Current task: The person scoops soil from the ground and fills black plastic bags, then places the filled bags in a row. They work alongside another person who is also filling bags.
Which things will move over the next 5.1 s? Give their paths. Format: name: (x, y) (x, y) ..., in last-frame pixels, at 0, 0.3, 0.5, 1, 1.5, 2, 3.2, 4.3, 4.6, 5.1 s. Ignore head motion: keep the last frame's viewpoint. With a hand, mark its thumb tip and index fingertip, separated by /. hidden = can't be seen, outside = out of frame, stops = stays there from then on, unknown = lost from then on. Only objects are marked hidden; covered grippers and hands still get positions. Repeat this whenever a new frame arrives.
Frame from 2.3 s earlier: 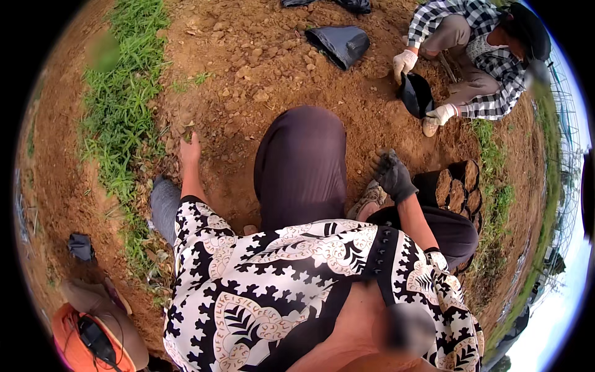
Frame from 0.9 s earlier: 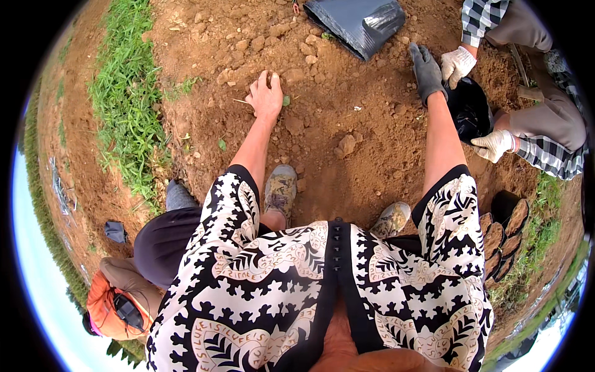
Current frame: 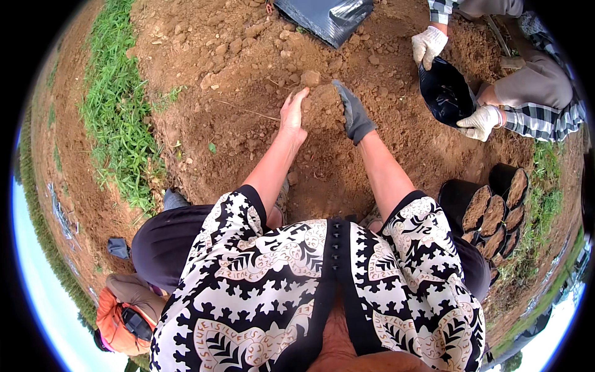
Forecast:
handful of brown soil: (322, 100) (380, 98) (431, 92) (438, 93) hidden hidden (458, 95) hidden hidden hidden
left hand: (304, 88)/(303, 90) (372, 74)/(363, 71) (425, 66)/(422, 68) (427, 66)/(438, 75) (305, 81)/(293, 78) (297, 111)/(294, 120) (452, 68)/(454, 74) (433, 94)/(430, 93) (418, 92)/(420, 85) (406, 80)/(402, 75)
right hand: (337, 85)/(326, 83) (404, 80)/(388, 69) (457, 84)/(444, 73) (466, 86)/(459, 79) (490, 82)/(468, 62) (382, 100)/(379, 98) (475, 87)/(464, 75) (459, 74)/(448, 71) (475, 69)/(460, 64) (447, 93)/(421, 98)

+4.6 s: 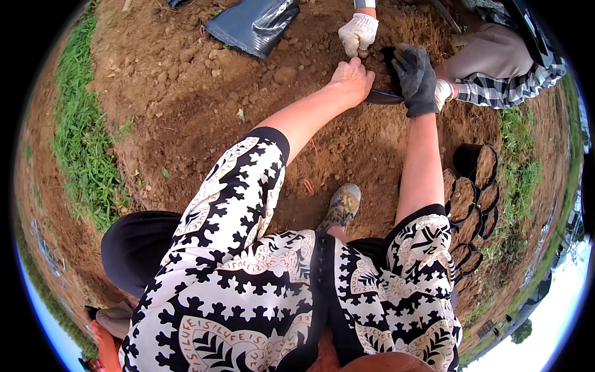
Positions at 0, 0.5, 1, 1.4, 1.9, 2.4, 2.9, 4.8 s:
red rubber band: (313, 146) (313, 146) (309, 131) (286, 138) (264, 145) (213, 131) (145, 174) (145, 174)
red rubber band: (308, 186) (308, 186) (308, 186) (312, 175) (318, 161) hidden hidden hidden
left hand: (358, 86)/(360, 77) (340, 75)/(337, 70) (298, 131)/(296, 134) (263, 139)/(262, 141) (266, 152)/(268, 157) (212, 141)/(212, 142) (175, 143)/(163, 143) (416, 57)/(414, 60)
right hand: (417, 50)/(400, 48) (383, 79)/(358, 91) (310, 133)/(316, 134) (301, 187)/(316, 179) (317, 163)/(313, 168) (227, 172)/(226, 166) (293, 152)/(287, 141) (431, 75)/(433, 66)

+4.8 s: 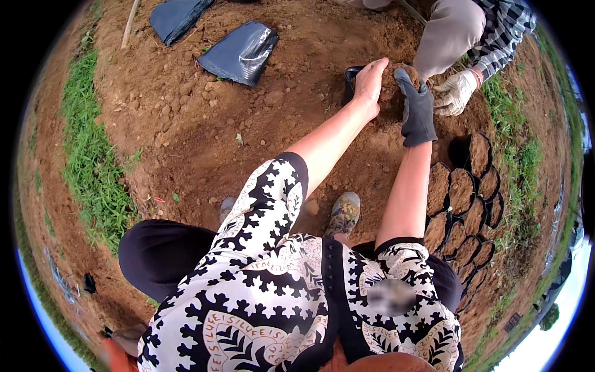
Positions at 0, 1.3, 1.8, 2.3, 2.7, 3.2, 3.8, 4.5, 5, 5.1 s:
handful of brown soil: (394, 84) hidden hidden (267, 159) (318, 116) hidden hidden hidden hidden hidden
left hand: (383, 60)/(384, 64) (255, 165)/(247, 175) (245, 148)/(261, 155) (247, 153)/(268, 150) (295, 100)/(316, 98) (289, 62)/(291, 64) (162, 214)/(160, 206) (185, 233)/(185, 231) (89, 290)/(78, 277) (85, 301)/(71, 286)
right hand: (397, 73)/(400, 65) (295, 229)/(297, 225) (288, 98)/(296, 94) (253, 151)/(259, 148) (312, 105)/(315, 94) (376, 78)/(383, 70) (258, 197)/(259, 193) (235, 154)/(235, 155) (95, 230)/(82, 205) (79, 276)/(59, 252)

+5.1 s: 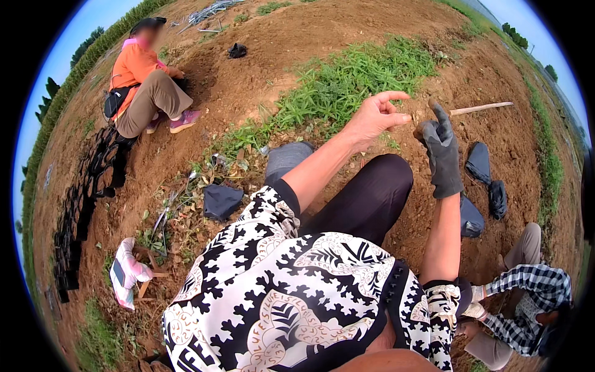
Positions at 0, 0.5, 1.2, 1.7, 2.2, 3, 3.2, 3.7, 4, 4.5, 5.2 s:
left hand: (407, 119)/(406, 101) (399, 117)/(391, 102) (317, 53)/(326, 51) (332, 50)/(345, 47) (465, 146)/(464, 138) (440, 226)/(445, 222) (436, 225)/(440, 225) (433, 229)/(440, 234) (469, 220)/(468, 220) (407, 228)/(400, 223) (413, 240)/(410, 229)
right hand: (425, 128)/(431, 107) (381, 114)/(383, 92) (453, 194)/(448, 188) (434, 223)/(429, 229) (422, 224)/(422, 230) (407, 228)/(407, 228) (406, 228)/(406, 229) (407, 235)/(406, 236) (384, 241)/(383, 245) (352, 288)/(352, 288) (424, 278)/(428, 289)

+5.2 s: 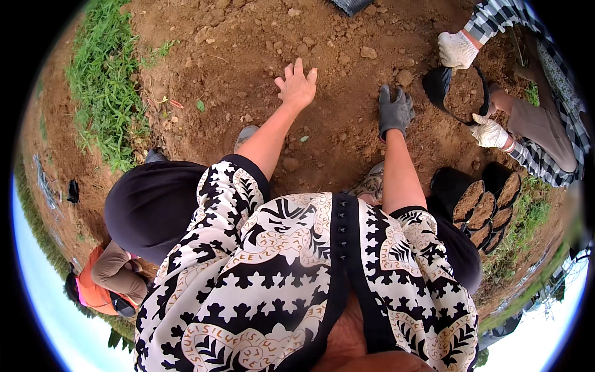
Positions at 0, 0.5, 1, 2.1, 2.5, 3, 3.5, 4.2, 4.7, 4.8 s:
thin dry twig: hidden hidden hidden (207, 58) (207, 58) (207, 58) (245, 42) (333, 64) hidden hidden
left hand: (316, 71)/(299, 60) (301, 87)/(284, 80) (309, 105)/(308, 116) (290, 48)/(271, 42) (196, 56)/(191, 62) (264, 47)/(252, 48) (246, 39)/(253, 39) (335, 52)/(334, 57) unknown
right hand: (385, 87)/(404, 88) (395, 91)/(407, 96) (363, 93)/(358, 100) (325, 112)/(328, 117) (351, 123)/(368, 123) (351, 122)/(369, 122) (346, 122)/(365, 122) (346, 120)/(356, 119) (345, 127)/(360, 110) (356, 133)/(373, 114)

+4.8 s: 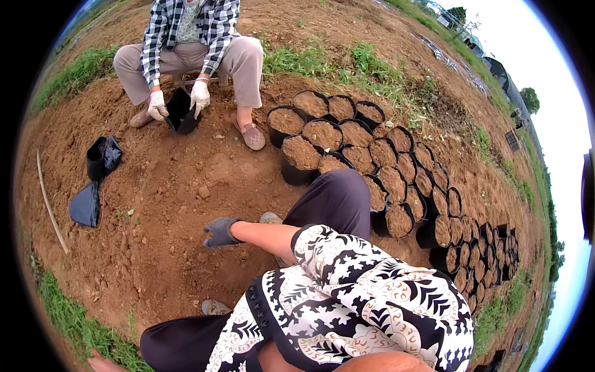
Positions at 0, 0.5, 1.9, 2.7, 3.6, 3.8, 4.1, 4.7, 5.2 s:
handful of brown soil: hidden hidden (197, 256) (198, 164) hidden hidden hidden (206, 263) (196, 178)
left hand: (88, 347)/(91, 345) (83, 271)/(83, 273) (175, 248)/(179, 252) (182, 147)/(187, 154) (161, 267)/(163, 277) (186, 280)/(192, 290) (191, 275)/(202, 282) (192, 266)/(200, 255) (181, 175)/(196, 167)
right hand: (212, 244)/(213, 227) (223, 221)/(237, 205) (188, 240)/(203, 237) (202, 150)/(193, 152) (175, 178)/(177, 179) (168, 204)/(171, 191) (170, 238)/(167, 223) (191, 262)/(192, 251) (187, 170)/(183, 167)

